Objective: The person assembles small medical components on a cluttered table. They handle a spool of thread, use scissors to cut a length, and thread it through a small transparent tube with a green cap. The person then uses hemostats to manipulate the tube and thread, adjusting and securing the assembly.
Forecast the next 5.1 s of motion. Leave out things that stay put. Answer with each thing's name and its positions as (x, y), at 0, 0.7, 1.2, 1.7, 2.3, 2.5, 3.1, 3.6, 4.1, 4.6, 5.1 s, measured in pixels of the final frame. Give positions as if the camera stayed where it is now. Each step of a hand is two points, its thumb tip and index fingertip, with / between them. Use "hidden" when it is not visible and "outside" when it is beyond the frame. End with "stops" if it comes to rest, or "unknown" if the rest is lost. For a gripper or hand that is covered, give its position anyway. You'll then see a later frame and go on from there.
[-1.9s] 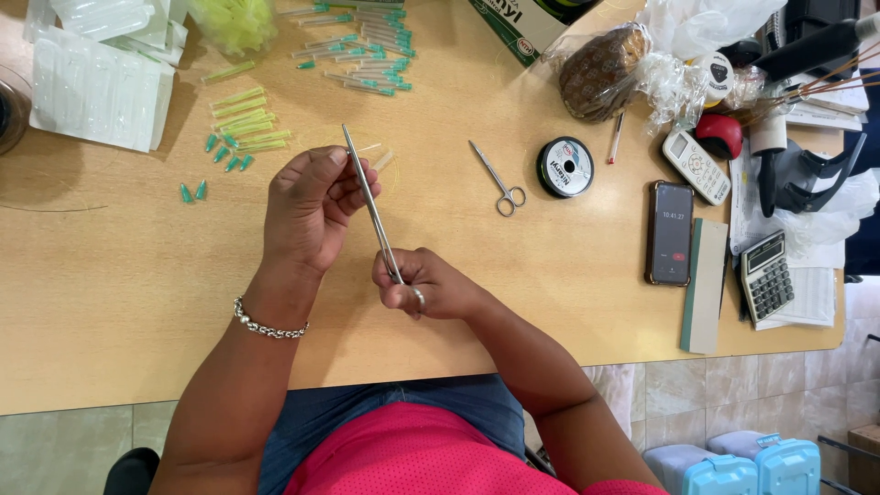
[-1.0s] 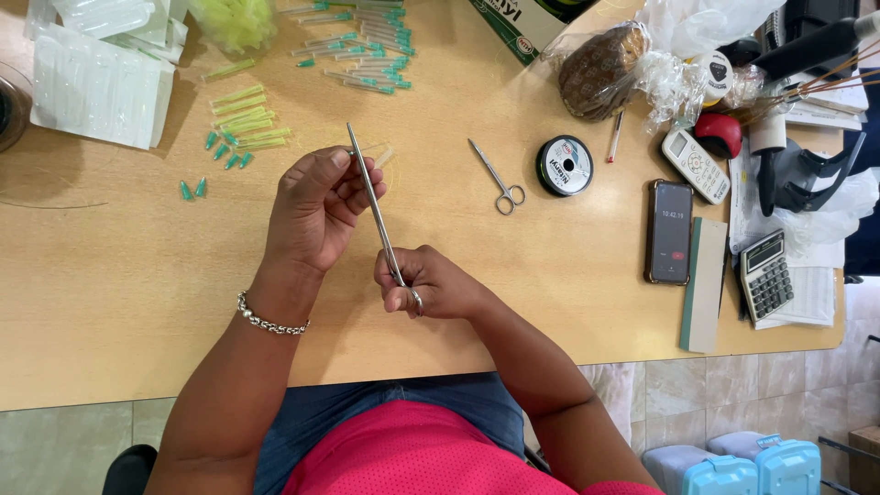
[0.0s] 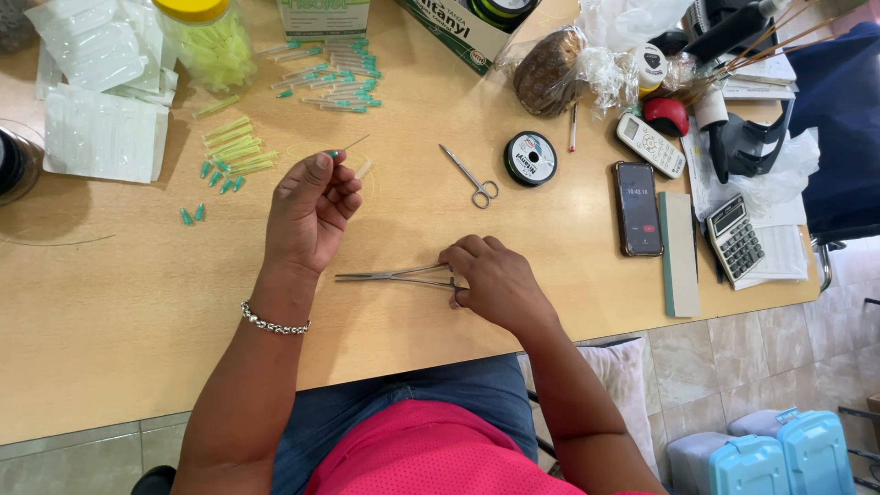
thin needle with fine yellow thread: (352, 144) (389, 184) hidden hidden hidden hidden (385, 187) (404, 200) stops
left hand: (325, 157)/(339, 156) (379, 182)/(388, 190) (285, 157)/(291, 156) unknown
right hand: (452, 306)/(449, 262) (390, 190)/(394, 181) (537, 139)/(531, 143) (562, 135)/(556, 140) (400, 199)/(412, 200) (403, 202)/(416, 206) (391, 202)/(392, 192) (412, 179)/(398, 182) (410, 182)/(407, 188) (411, 181)/(401, 182) (405, 185)/(403, 188)

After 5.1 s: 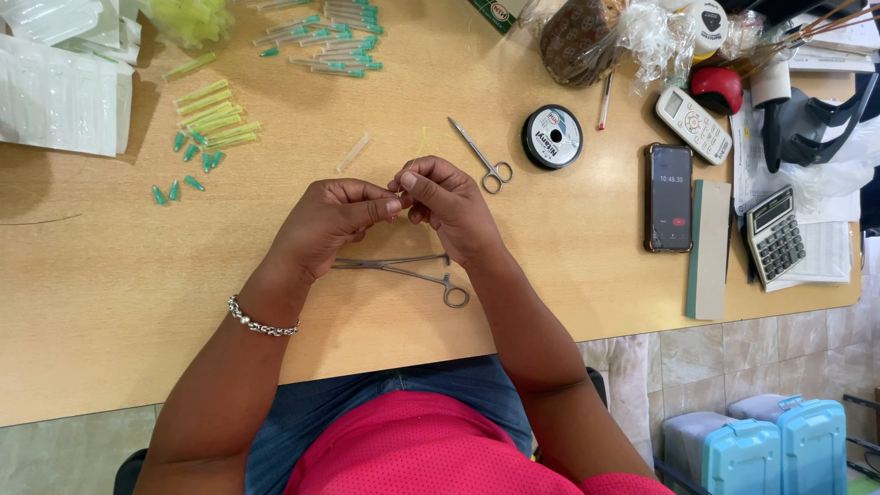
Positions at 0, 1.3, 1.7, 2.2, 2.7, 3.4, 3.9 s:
small steel scissors: (481, 158) (488, 172) (492, 219) (412, 256) (455, 236) (504, 215) (515, 214)
thin needle with fine yellow thread: (400, 195) (409, 200) (403, 191) (418, 205) (406, 192) (399, 187) (398, 187)
left hand: (399, 210)/(397, 206) (402, 195)/(401, 194) (397, 190)/(396, 192) (407, 201)/(405, 204) (395, 193)/(396, 195) (391, 191)/(394, 188) (398, 195)/(400, 193)
right hand: (404, 175)/(402, 177) (506, 198)/(509, 174) (463, 248)/(478, 234) (384, 288)/(399, 277) (428, 271)/(449, 255) (485, 219)/(490, 214) (400, 174)/(396, 181)

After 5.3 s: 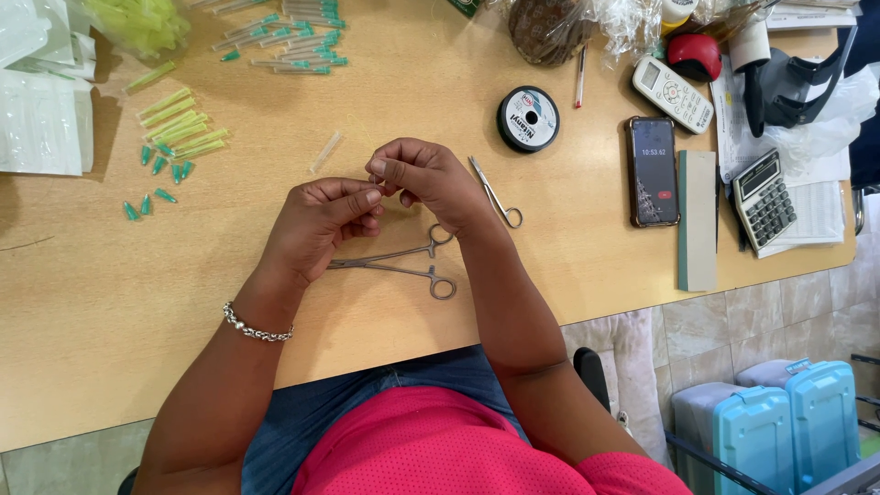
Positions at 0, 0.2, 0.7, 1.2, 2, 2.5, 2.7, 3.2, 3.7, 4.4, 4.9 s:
long steel hemostat: (396, 261) (396, 261) (396, 261) (396, 261) (396, 261) (396, 261) (396, 261) (396, 261) (397, 269) (363, 163) (356, 185)
thin needle with fine yellow thread: (380, 184) (381, 185) (381, 185) (380, 184) (380, 184) (370, 184) (372, 182) (338, 162) (333, 152) (324, 144) (333, 147)
left hand: (377, 194)/(379, 191) (377, 194)/(380, 191) (378, 196)/(380, 193) (377, 196)/(378, 195) (377, 194)/(379, 193) (373, 192)/(374, 192) (376, 192)/(375, 193) (336, 172)/(336, 169) (328, 164)/(327, 161) (315, 156)/(315, 151) (334, 161)/(331, 155)
right hand: (374, 166)/(376, 167) (374, 165)/(376, 167) (374, 165)/(376, 168) (375, 158)/(372, 164) (374, 163)/(373, 166) (370, 182)/(369, 177) (372, 181)/(374, 177) (418, 248)/(416, 220) (452, 294)/(445, 265) (413, 234)/(346, 227) (435, 235)/(361, 255)

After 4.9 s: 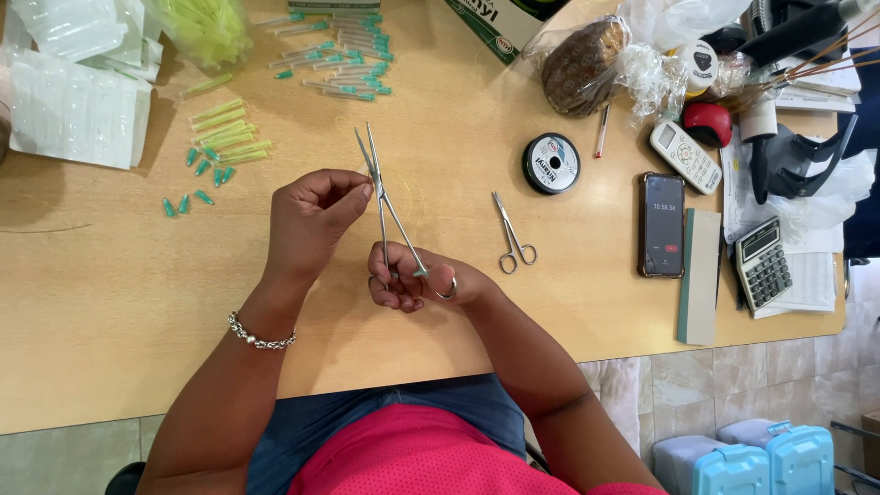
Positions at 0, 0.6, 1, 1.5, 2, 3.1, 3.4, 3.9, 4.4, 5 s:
thin needle with fine yellow thread: (373, 176) (369, 176) (363, 172) (364, 172) (365, 173) (363, 174) (363, 173) (349, 162) (351, 163) (365, 177)
left hand: (371, 189)/(369, 183) (369, 192)/(368, 182) (362, 187)/(363, 181) (363, 187)/(364, 181) (364, 188)/(364, 182) (359, 185)/(358, 179) (357, 183)/(361, 176) (345, 177)/(353, 172) (345, 174)/(352, 170) (363, 190)/(367, 184)
right hand: (462, 272)/(383, 280) (462, 266)/(390, 277) (460, 259)/(398, 278) (461, 256)/(401, 277) (465, 254)/(401, 280) (427, 260)/(410, 287) (434, 253)/(415, 284) (457, 266)/(386, 293) (463, 264)/(390, 296) (465, 249)/(403, 289)

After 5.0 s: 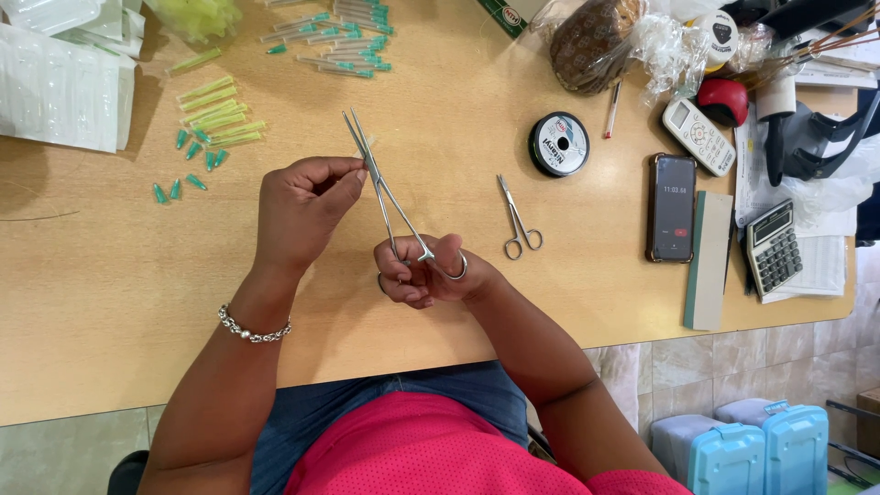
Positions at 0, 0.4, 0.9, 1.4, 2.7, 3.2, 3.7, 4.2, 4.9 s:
long steel hemostat: (385, 199) (387, 200) (384, 198) (382, 199) (387, 201) (419, 267) (473, 220) (466, 217) (466, 217)
thin needle with fine yellow thread: (363, 158) (363, 160) (358, 158) (360, 160) (361, 164) (331, 154) (331, 150) (371, 186) (389, 200)
left hand: (361, 173)/(365, 166) (362, 175)/(367, 165) (357, 175)/(361, 165) (357, 176)/(361, 164) (358, 182)/(361, 168) (327, 167)/(331, 143) (332, 167)/(335, 155) (372, 198)/(372, 189) (377, 204)/(385, 206)
right hand: (469, 235)/(404, 276) (467, 233)/(408, 276) (457, 231)/(411, 274) (454, 231)/(406, 277) (465, 236)/(410, 278) (433, 354)/(446, 311) (472, 273)/(497, 254) (383, 177)/(370, 171) (404, 186)/(400, 194)

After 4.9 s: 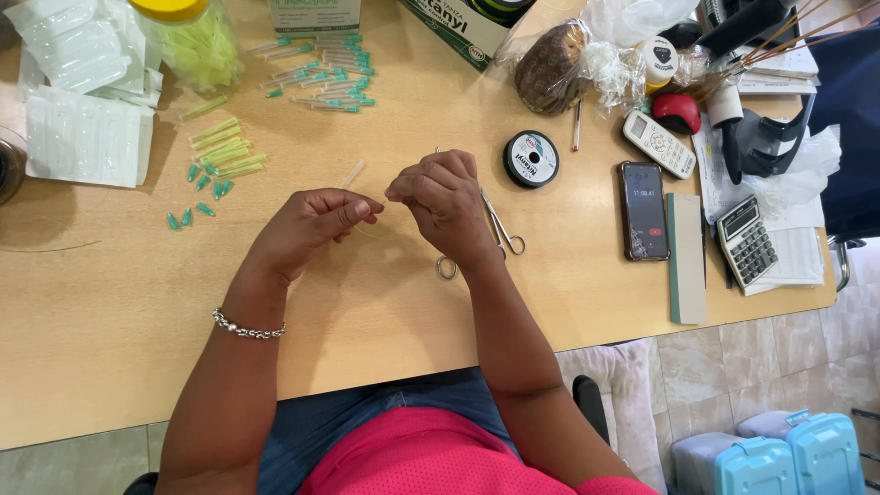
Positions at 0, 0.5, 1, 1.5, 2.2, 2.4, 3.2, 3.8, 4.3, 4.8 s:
thin needle with fine yellow thread: (381, 203) (377, 199) (386, 208) (381, 203) (395, 221) (360, 180) (387, 216) (366, 185) stops
left hand: (371, 208)/(379, 212) (365, 207)/(371, 200) (376, 220)/(385, 207) (373, 207)/(376, 191) (387, 230)/(395, 211) (356, 189)/(357, 169) (380, 223)/(388, 211) (364, 195)/(360, 171) (370, 191)/(368, 173) (370, 191)/(373, 175)
right hand: (393, 189)/(390, 196) (379, 196)/(376, 196) (391, 190)/(387, 189) (387, 197)/(383, 197) (400, 187)/(394, 184) (377, 211)/(371, 208) (394, 186)/(392, 185) (381, 195)/(379, 195) stops

